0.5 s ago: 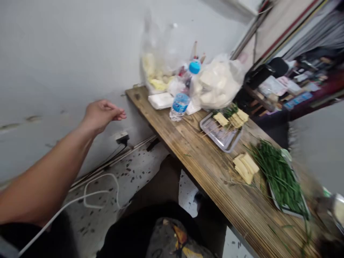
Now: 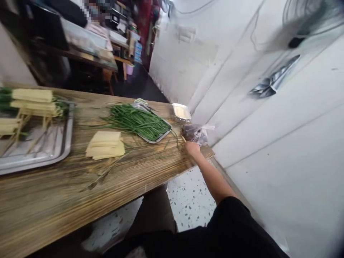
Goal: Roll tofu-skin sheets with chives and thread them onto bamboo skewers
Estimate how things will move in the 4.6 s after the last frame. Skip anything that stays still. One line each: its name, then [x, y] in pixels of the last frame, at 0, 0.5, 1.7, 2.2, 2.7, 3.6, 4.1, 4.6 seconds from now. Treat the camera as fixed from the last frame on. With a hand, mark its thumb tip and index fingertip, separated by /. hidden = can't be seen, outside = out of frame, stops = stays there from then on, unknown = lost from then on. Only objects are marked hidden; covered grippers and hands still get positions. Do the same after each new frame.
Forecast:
bundle of bamboo skewers: [186, 142] [191, 149] [193, 151] stops
tofu-skin sheet: [107, 136] [107, 136] [107, 134] [107, 137] [109, 189] [107, 190] stops
small bunch of chives: hidden hidden hidden hidden hidden hidden [152, 127] [160, 128]
right hand: [183, 149]/[187, 145] [180, 139]/[180, 140] [112, 135]/[110, 138] [111, 134]/[109, 138] [157, 134]/[156, 136] [153, 128]/[155, 131] [154, 128]/[154, 131] [173, 129]/[173, 130]

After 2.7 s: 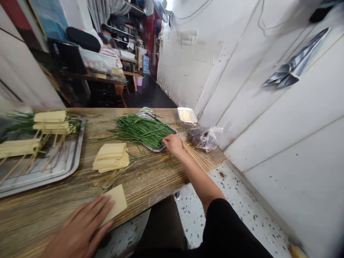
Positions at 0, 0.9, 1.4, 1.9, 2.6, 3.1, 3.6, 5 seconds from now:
tofu-skin sheet: [113, 202] [110, 204] [110, 204] [109, 204] [93, 227] stops
small bunch of chives: hidden hidden [157, 134] [164, 134] [141, 151] [91, 208] [87, 214] [119, 171]
left hand: [103, 224]/[115, 203] [105, 225]/[113, 202] [107, 225]/[113, 202] [107, 225]/[111, 200] [141, 142]/[146, 138] [128, 171]/[129, 180] [124, 177]/[121, 186] [117, 174]/[111, 184]
right hand: [162, 141]/[161, 143] [158, 135]/[160, 137] [159, 135]/[160, 137] [178, 135]/[178, 135] [161, 134]/[163, 144] [153, 140]/[137, 129] [134, 167]/[119, 154] [115, 173]/[123, 177]

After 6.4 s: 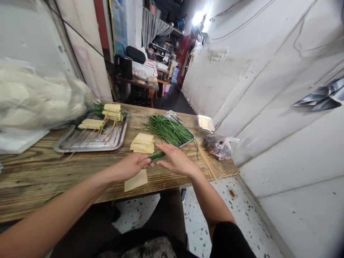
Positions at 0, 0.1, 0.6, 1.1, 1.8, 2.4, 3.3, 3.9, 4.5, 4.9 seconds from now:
tofu-skin sheet: [136, 181] [136, 181] [136, 181] [136, 181] [136, 181] [137, 168] [136, 170] [136, 171] stops
small bunch of chives: [154, 156] [152, 160] [147, 158] [144, 155] [136, 175] [128, 185] [137, 180] [135, 185] stops
left hand: [155, 161]/[150, 169] [154, 163]/[147, 170] [149, 161]/[137, 170] [149, 157]/[145, 165] [142, 176]/[137, 181] [139, 182]/[130, 191] [131, 186]/[137, 182] [132, 191]/[137, 186] [129, 186]/[133, 187] [132, 183]/[133, 187]
right hand: [154, 163]/[152, 152] [153, 165]/[152, 158] [152, 159]/[153, 163] [141, 162]/[138, 163] [138, 175]/[135, 179] [138, 185]/[129, 182] [140, 181]/[137, 181] [137, 187]/[141, 188] [134, 188]/[137, 189] [132, 189]/[134, 189]

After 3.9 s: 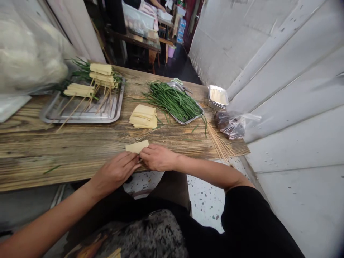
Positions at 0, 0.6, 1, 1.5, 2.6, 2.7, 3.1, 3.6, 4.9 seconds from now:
left hand: [136, 165]/[142, 161] [132, 161]/[137, 162] [135, 159]/[137, 162] [134, 159]/[134, 162] [129, 167]/[140, 165] [131, 167]/[140, 164] [132, 166]/[140, 163] [130, 166]/[138, 163] [128, 164]/[134, 160]
right hand: [142, 162]/[146, 162] [139, 163]/[142, 163] [137, 163]/[139, 163] [138, 160]/[140, 164] [138, 159]/[140, 162] [138, 158]/[140, 162] [140, 164]/[138, 161] [139, 163]/[141, 164] [135, 161]/[141, 162]

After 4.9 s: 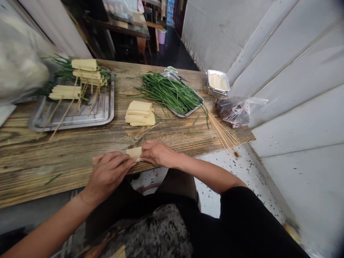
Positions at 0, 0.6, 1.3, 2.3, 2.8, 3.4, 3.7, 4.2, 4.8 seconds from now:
left hand: [131, 164]/[136, 160] [131, 165]/[139, 161] [130, 164]/[140, 159] [132, 162]/[138, 159] [129, 164]/[139, 161] [130, 160]/[138, 157] [128, 164]/[140, 158] [130, 157]/[138, 155] [134, 152]/[139, 151]
right hand: [137, 160]/[144, 160] [138, 161]/[144, 160] [141, 161]/[143, 160] [139, 160]/[143, 159] [136, 159]/[146, 160] [138, 158]/[140, 157] [138, 158]/[142, 157] [139, 156]/[140, 154] [141, 151]/[141, 150]

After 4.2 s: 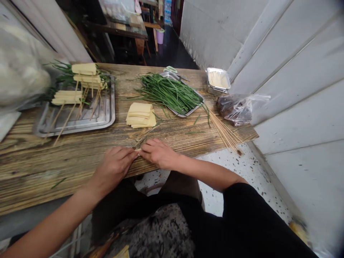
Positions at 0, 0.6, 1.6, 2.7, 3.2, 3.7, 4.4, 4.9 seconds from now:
tofu-skin sheet: [138, 151] [139, 149] [145, 148] stops
single bamboo skewer: hidden hidden hidden [215, 109] [158, 165] [158, 161] stops
left hand: [133, 159]/[140, 156] [136, 154]/[141, 152] [137, 155]/[145, 151] [138, 152]/[145, 150] stops
right hand: [141, 157]/[142, 156] [143, 152]/[143, 152] [219, 126]/[219, 129] [216, 125]/[213, 120] [167, 181]/[163, 170] [164, 178]/[160, 167] stops

